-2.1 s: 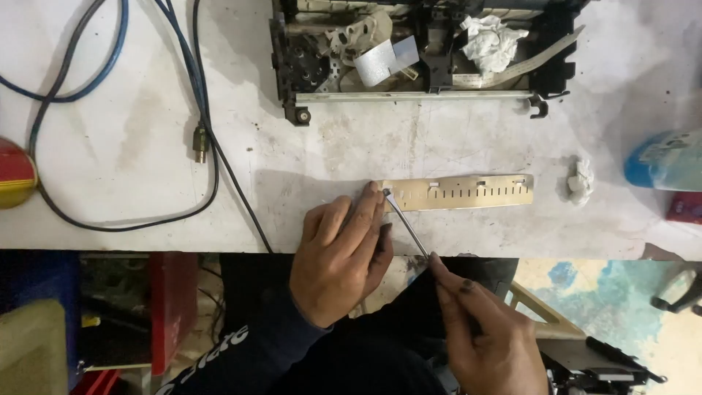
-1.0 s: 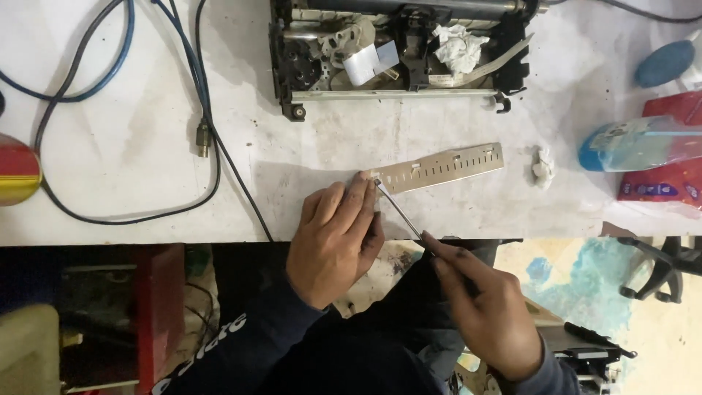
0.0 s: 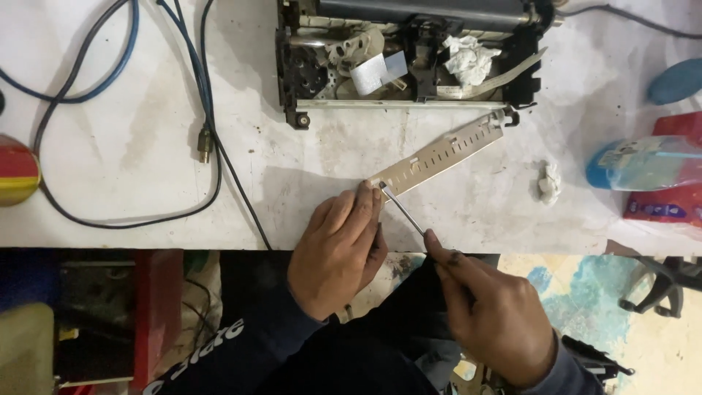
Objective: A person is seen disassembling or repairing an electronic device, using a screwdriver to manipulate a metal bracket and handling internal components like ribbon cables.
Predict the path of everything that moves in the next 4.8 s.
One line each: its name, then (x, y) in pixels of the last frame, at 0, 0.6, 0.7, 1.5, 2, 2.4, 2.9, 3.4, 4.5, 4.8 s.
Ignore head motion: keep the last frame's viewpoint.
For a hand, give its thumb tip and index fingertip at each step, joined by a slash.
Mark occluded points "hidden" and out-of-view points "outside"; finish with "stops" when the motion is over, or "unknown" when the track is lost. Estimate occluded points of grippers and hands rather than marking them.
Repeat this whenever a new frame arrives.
slotted metal bracket strip: (437, 158) (432, 160) (432, 160) (432, 160) (432, 160) (453, 174) (451, 178) (452, 171) stops
blue-handled flathead screwdriver: (432, 244) (442, 320) (448, 337) (483, 358) (633, 334) (672, 310) (619, 336) outside (653, 263) (643, 251)
left hand: (378, 227)/(379, 192) (422, 295)/(416, 295) (425, 305)/(421, 304) (434, 350)/(417, 358) (355, 224)/(319, 266) (402, 261)/(421, 215) (430, 233)/(443, 226) (485, 216)/(475, 207) (488, 217)/(489, 200) (487, 217)/(489, 204)
right hand: (442, 275)/(428, 236) (457, 351)/(447, 315) (460, 365)/(454, 324) outside/(482, 355) (599, 386)/(639, 363) (685, 367)/outside outside outside outside/(680, 240) outside/(666, 232)

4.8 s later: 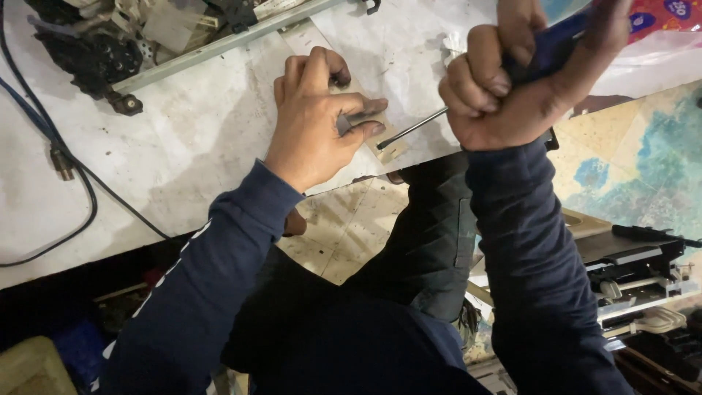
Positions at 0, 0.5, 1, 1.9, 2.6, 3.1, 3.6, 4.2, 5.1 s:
slotted metal bracket strip: (349, 93) (345, 89) (346, 88) (346, 85) (348, 86) (342, 85) (346, 99) (342, 110) (317, 124)
blue-handled flathead screwdriver: (483, 93) (477, 83) (474, 78) (486, 70) (479, 87) (442, 76) (674, 197) (556, 203) (396, 176)
left hand: (384, 128)/(379, 113) (382, 129)/(376, 114) (384, 129)/(377, 115) (385, 126)/(376, 115) (387, 128)/(375, 117) (385, 128)/(366, 125) (384, 121)/(376, 114) (361, 187)/(353, 94) (327, 198)/(329, 117)
right hand: (612, 48)/(524, 57) (598, 39)/(517, 52) (592, 32)/(516, 27) (605, 24)/(526, 46) (583, 14)/(531, 55) (415, 93)/(435, 97) outside (590, 262)/(582, 237) (415, 197)/(388, 166)

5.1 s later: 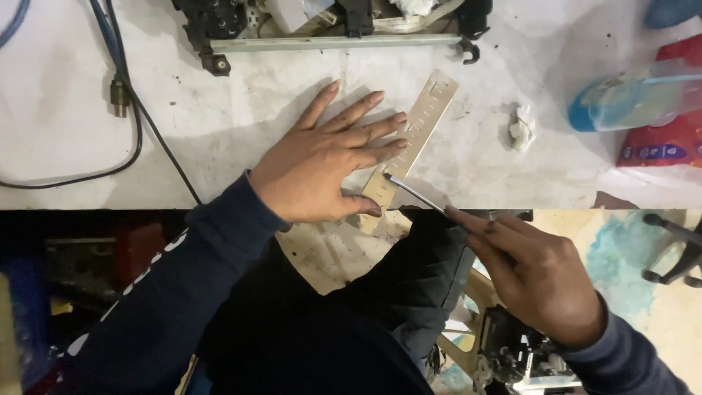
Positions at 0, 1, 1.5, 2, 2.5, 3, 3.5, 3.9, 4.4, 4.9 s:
blue-handled flathead screwdriver: (458, 217) (441, 226) (447, 231) (441, 226) (449, 216) (439, 212) (453, 231) (449, 225) (453, 217) (469, 228)
right hand: (470, 241)/(454, 207) (463, 248)/(436, 218) (459, 256)/(443, 224) (462, 253)/(434, 220) (486, 264)/(440, 214) (471, 255)/(420, 198) (464, 255)/(448, 216) (466, 249)/(444, 218) (470, 239)/(439, 207) (482, 254)/(465, 218)

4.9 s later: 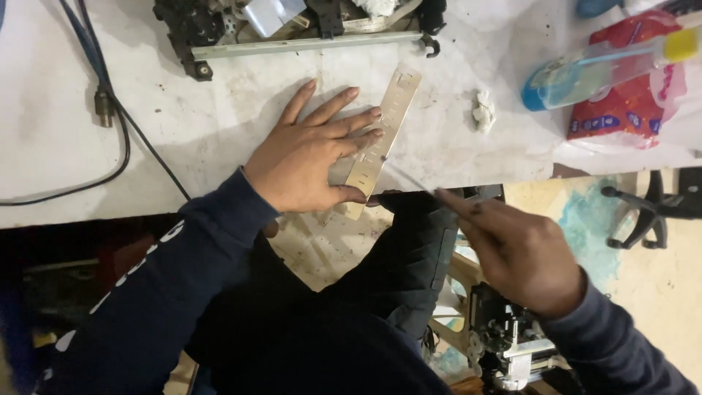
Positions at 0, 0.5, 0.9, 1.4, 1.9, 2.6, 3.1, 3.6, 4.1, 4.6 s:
blue-handled flathead screwdriver: (448, 202) (429, 203) (426, 199) (453, 178) (450, 179) (447, 189) (446, 173) (448, 155) (443, 131) (443, 128)
left hand: (368, 204)/(380, 138) (367, 203)/(380, 138) (363, 201)/(379, 137) (364, 202)/(382, 118) (354, 209)/(389, 147) (359, 206)/(383, 151) (355, 207)/(383, 157) (391, 167)/(380, 103) stops
right hand: (461, 224)/(443, 193) (441, 219)/(419, 192) (435, 217)/(418, 187) (464, 201)/(452, 168) (458, 194)/(443, 170) (456, 206)/(442, 176) (450, 191)/(433, 171) (463, 173)/(426, 145) (497, 128)/(436, 128) (494, 118)/(430, 121)

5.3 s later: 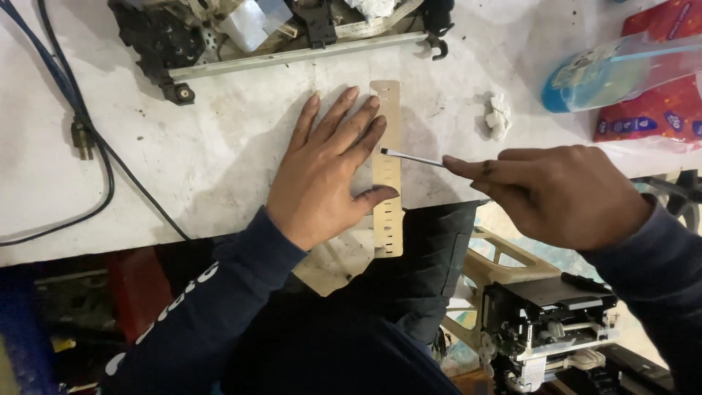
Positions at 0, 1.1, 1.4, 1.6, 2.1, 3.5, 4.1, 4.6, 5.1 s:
slotted metal bracket strip: (386, 168) (387, 168) (387, 169) (386, 169) (388, 169) (387, 168) (390, 174) (405, 184) (289, 213)
blue-handled flathead screwdriver: (463, 168) (463, 161) (457, 160) (462, 161) (495, 143) (459, 139) (492, 151) (535, 87) (544, 110)
left hand: (398, 193)/(383, 119) (399, 194)/(382, 121) (398, 195)/(382, 122) (397, 194)/(381, 121) (395, 194)/(386, 144) (394, 191)/(389, 142) (393, 184)/(391, 156) (372, 246)/(404, 244) outside/(58, 171)
right hand: (483, 189)/(454, 167) (484, 178)/(455, 158) (476, 173)/(446, 156) (482, 179)/(456, 157) (514, 165)/(492, 134) (468, 157)/(452, 130) (497, 164)/(494, 142) (536, 106)/(567, 87) outside

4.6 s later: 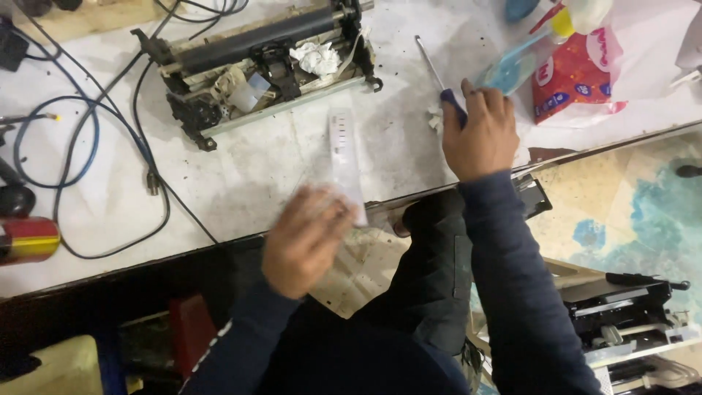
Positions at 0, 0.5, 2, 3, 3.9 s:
slotted metal bracket strip: (346, 167) (224, 146) (300, 216) (269, 162) (213, 144)
white tissue sheet: hidden (626, 24) (305, 127) (330, 187) (310, 186)
left hand: (333, 218)/(354, 211) (108, 130)/(127, 128) (285, 98)/(283, 91) (191, 51)/(207, 30) (136, 95)/(254, 73)
right hand: (450, 103)/(465, 84) (633, 28)/(632, 50) (305, 143)/(304, 150) (340, 212)/(314, 199) (311, 167)/(350, 139)

